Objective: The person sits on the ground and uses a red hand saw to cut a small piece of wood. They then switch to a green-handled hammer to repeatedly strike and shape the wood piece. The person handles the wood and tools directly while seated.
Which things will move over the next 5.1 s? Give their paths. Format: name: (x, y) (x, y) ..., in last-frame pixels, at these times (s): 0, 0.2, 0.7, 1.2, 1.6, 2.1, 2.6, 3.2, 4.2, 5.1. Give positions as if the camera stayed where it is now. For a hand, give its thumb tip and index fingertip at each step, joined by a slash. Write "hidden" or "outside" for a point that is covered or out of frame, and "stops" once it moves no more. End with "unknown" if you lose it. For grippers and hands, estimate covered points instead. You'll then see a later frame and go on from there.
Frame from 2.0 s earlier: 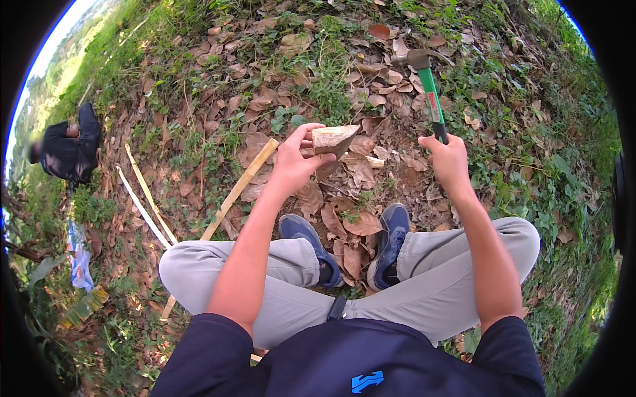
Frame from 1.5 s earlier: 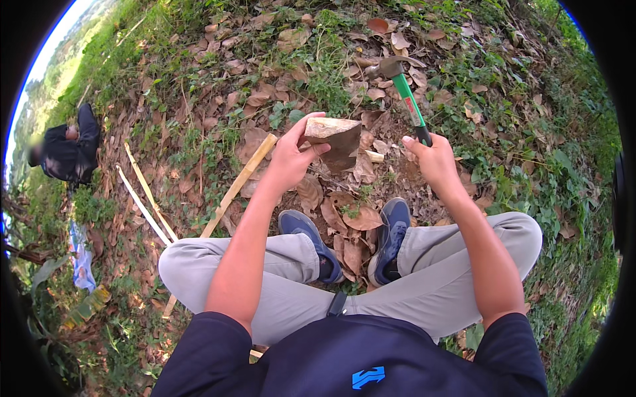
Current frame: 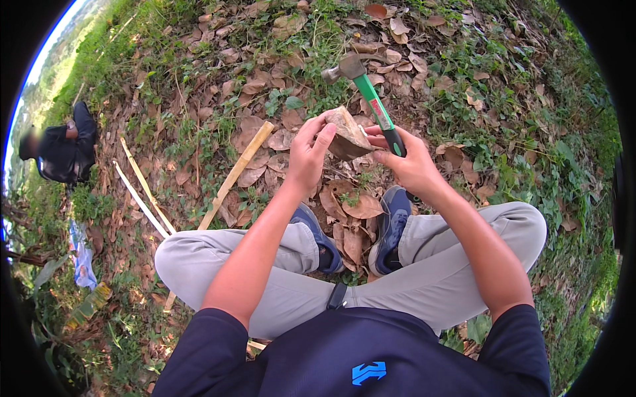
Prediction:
green-handled claw hammer: (371, 97) (368, 101) (371, 100) (367, 102) (379, 94) (393, 93) (390, 103) (404, 71) (379, 102) (398, 118)
wedge-shaped wood piece with bark: (347, 135) (345, 135) (346, 133) (331, 138) (316, 125) (317, 119) (313, 121) (321, 120) (339, 125) (346, 134)
left hand: (333, 128)/(334, 113) (333, 125)/(335, 113) (344, 132)/(333, 108) (354, 156)/(320, 116) (340, 146)/(307, 101) (338, 142)/(306, 103) (331, 140)/(301, 104) (337, 142)/(306, 102) (349, 151)/(319, 104) (353, 160)/(334, 110)
right hand: (376, 155)/(368, 131) (377, 159)/(367, 132) (370, 157)/(369, 134) (379, 151)/(376, 152) (383, 142)/(384, 146) (402, 136)/(411, 137) (393, 139)/(403, 144) (408, 127)/(420, 133) (404, 137)/(422, 144) (417, 159)/(429, 165)

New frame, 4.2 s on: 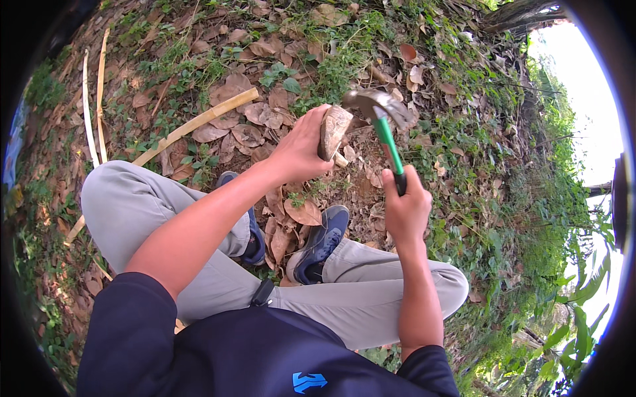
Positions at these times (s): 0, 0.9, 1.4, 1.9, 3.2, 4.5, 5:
green-handled claw hammer: (386, 134) (388, 153) (438, 137) (387, 151) (384, 130) (383, 142) (466, 148)
left hand: (329, 159)/(327, 103) (328, 168)/(340, 116) (326, 160)/(332, 105) (329, 164)/(337, 116) (323, 162)/(335, 114) (320, 156)/(324, 107) (321, 154)/(320, 103)
right hand: (390, 173)/(401, 186) (387, 195)/(393, 204) (416, 177)/(417, 197) (385, 191)/(393, 205) (398, 172)/(403, 185) (392, 183)/(398, 191) (426, 174)/(423, 191)

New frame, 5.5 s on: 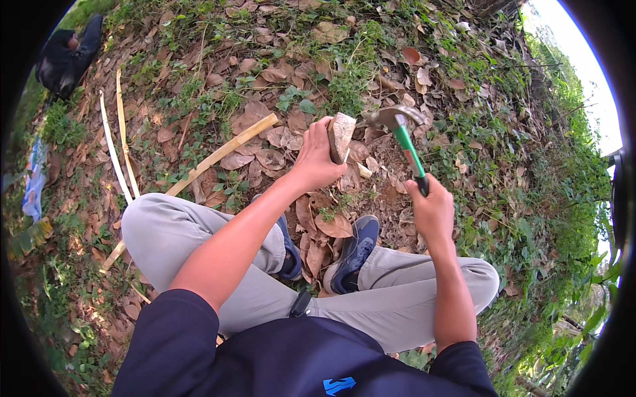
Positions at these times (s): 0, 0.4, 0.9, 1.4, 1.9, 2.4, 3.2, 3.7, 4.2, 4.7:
green-handled claw hammer: (405, 144) (453, 130) (392, 148) (434, 135) (387, 145) (416, 135) (373, 147) (424, 123) (418, 127) (394, 125)
wedge-shaped wood piece with bark: (340, 137) (339, 132) (341, 139) (342, 136) (337, 134) (337, 132) (337, 139) (341, 137) (332, 134) (328, 125)
left hand: (344, 162)/(332, 116) (341, 157)/(327, 114) (341, 162)/(329, 117) (340, 162)/(330, 117) (338, 158)/(326, 113) (338, 158)/(324, 113) (339, 160)/(327, 115) (341, 164)/(331, 117) (336, 159)/(324, 114) (331, 148)/(318, 107)
right hand: (413, 179)/(422, 192) (430, 166)/(430, 182) (402, 176)/(412, 186) (417, 166)/(418, 181) (388, 179)/(395, 189) (415, 170)/(421, 182) (395, 178)/(405, 183) (417, 164)/(423, 179) (407, 168)/(415, 181) (410, 172)/(406, 191)

